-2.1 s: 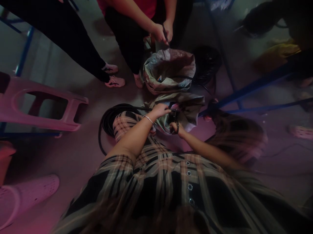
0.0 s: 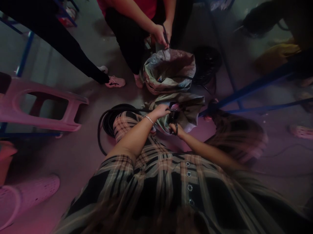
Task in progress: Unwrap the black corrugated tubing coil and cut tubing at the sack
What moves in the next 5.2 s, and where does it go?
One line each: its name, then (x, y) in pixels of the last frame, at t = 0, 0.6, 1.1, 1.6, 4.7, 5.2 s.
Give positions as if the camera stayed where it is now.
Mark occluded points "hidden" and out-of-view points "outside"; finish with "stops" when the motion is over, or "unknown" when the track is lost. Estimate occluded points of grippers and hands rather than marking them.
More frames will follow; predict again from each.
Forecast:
black corrugated tubing coil: (112, 114) (112, 114) (112, 114) (112, 114) hidden (122, 110)

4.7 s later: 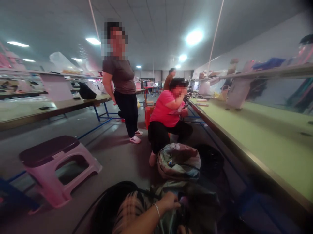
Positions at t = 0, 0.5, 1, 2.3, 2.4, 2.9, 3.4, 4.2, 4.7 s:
black corrugated tubing coil: hidden (133, 190) (124, 192) (126, 190) stops

